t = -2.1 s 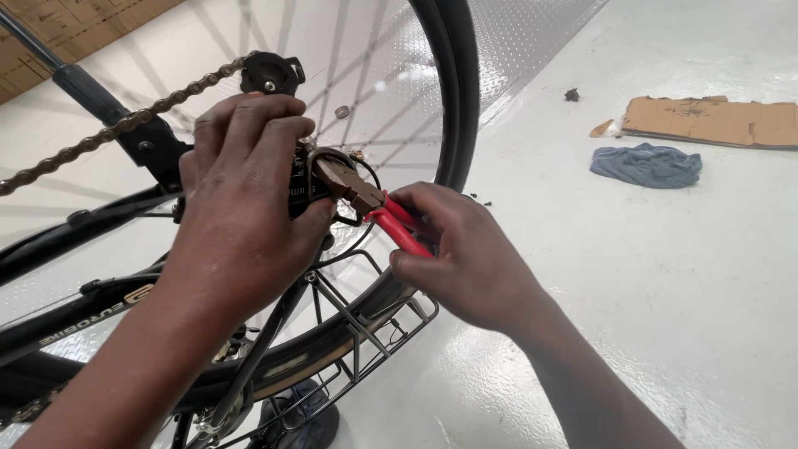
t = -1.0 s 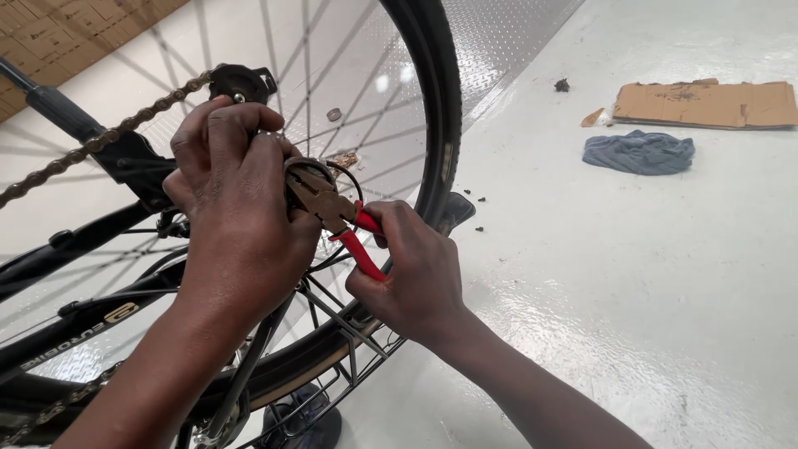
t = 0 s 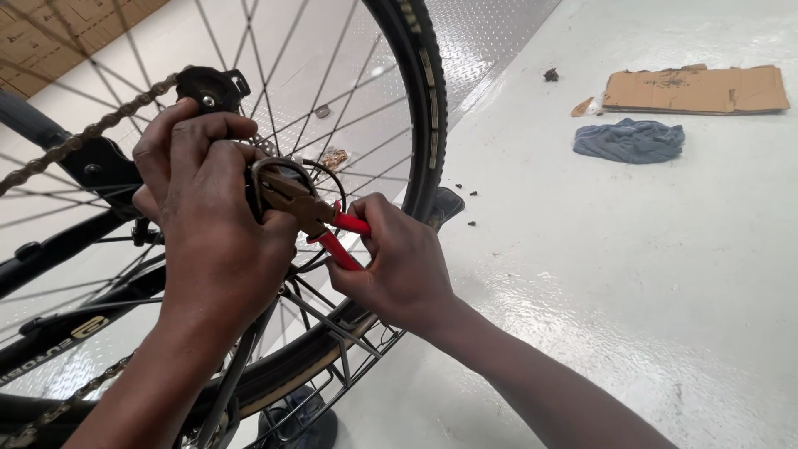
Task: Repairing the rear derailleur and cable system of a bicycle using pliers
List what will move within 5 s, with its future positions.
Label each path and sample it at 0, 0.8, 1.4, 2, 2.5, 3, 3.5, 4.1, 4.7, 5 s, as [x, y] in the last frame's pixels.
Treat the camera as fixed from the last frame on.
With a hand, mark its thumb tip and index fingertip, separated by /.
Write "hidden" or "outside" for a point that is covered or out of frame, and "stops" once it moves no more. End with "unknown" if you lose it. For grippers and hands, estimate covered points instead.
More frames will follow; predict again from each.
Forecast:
red-handled pliers: [313, 216] [312, 219] [312, 218] [312, 214] [316, 212] [325, 210] [313, 200] [313, 199] [312, 187] [305, 176]
left hand: [273, 219]/[261, 187] [279, 215]/[278, 184] [233, 309]/[207, 307] [297, 299]/[279, 328] [301, 311]/[263, 337] [296, 329]/[260, 325] [285, 328]/[269, 320] [294, 310]/[268, 316] [292, 292]/[266, 306] [293, 292]/[264, 308]
right hand: [336, 266]/[354, 231] [337, 267]/[366, 238] [333, 269]/[360, 239] [320, 263]/[353, 246] [321, 259]/[349, 241] [327, 249]/[348, 227] [309, 239]/[339, 218] [310, 249]/[341, 224] [331, 234]/[326, 215] [323, 215]/[339, 221]

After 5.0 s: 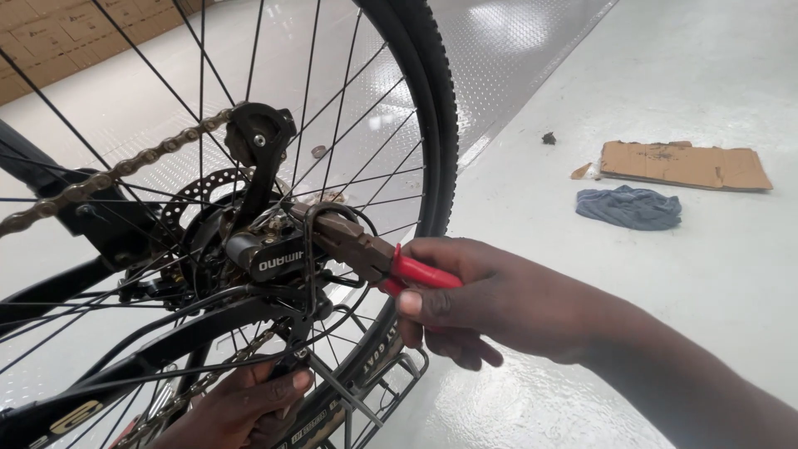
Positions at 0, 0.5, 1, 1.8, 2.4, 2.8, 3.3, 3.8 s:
red-handled pliers: [373, 259] [379, 273] [377, 276] [366, 279] [364, 279] [362, 275] [359, 268] [368, 275]
left hand: [310, 378]/[271, 398] [313, 372]/[277, 394] [317, 375]/[302, 395] [298, 400]/[305, 381] [298, 404]/[277, 405] [303, 402]/[278, 405] [299, 403]/[295, 392] [300, 406]/[271, 403]
right hand: [396, 312]/[410, 317] [402, 326]/[405, 321] [408, 326]/[409, 330] [395, 321]/[393, 330] [402, 330]/[389, 333] [401, 319]/[394, 329] [391, 305]/[401, 314] [406, 315]/[396, 316]

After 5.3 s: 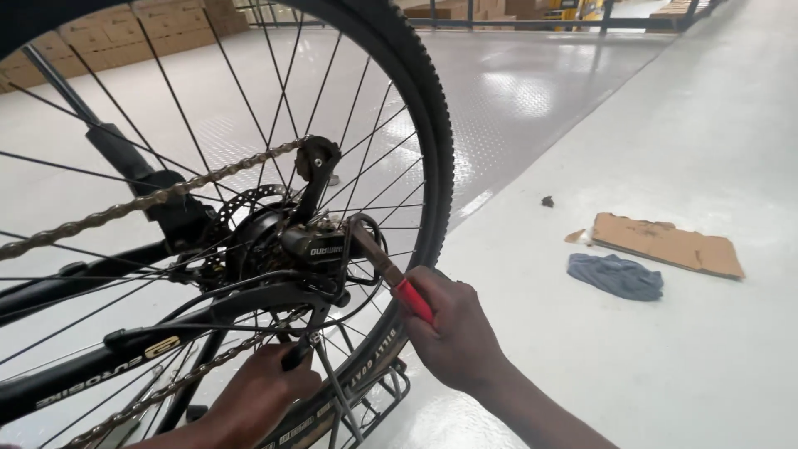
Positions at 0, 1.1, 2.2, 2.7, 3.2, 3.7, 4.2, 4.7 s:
red-handled pliers: [390, 273] [382, 284] [373, 264] [380, 266] [376, 272] [367, 287] [365, 285] [379, 278]
left hand: [313, 382]/[298, 381] [311, 389]/[293, 384] [310, 388]/[286, 387] [313, 392]/[291, 392] [314, 396]/[288, 389] stops
right hand: [415, 319]/[407, 314] [398, 323]/[401, 326] [427, 262]/[408, 280] [400, 287]/[376, 257] [409, 308]/[375, 244] [391, 340]/[382, 327] [373, 340]/[368, 330] [407, 302]/[403, 293]

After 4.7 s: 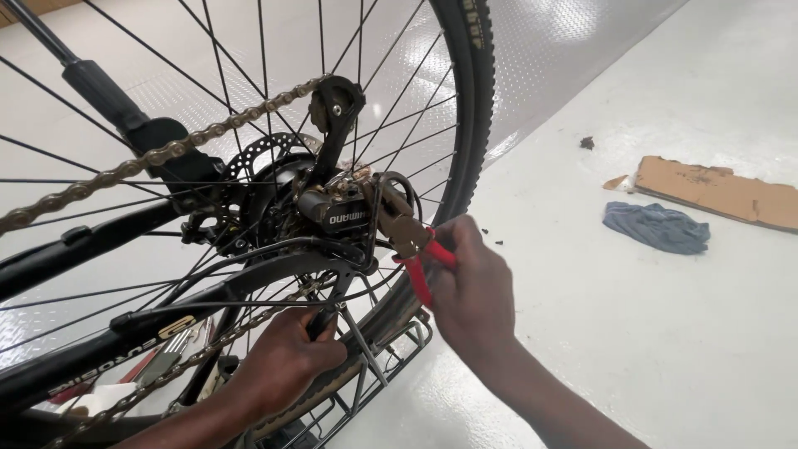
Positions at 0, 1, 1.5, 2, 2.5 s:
red-handled pliers: [407, 236] [420, 219] [412, 219] [410, 219] [406, 220]
right hand: [437, 262]/[433, 253] [428, 231]/[380, 181] [431, 205]/[439, 209] [450, 227]/[434, 213] [450, 219]/[445, 219]

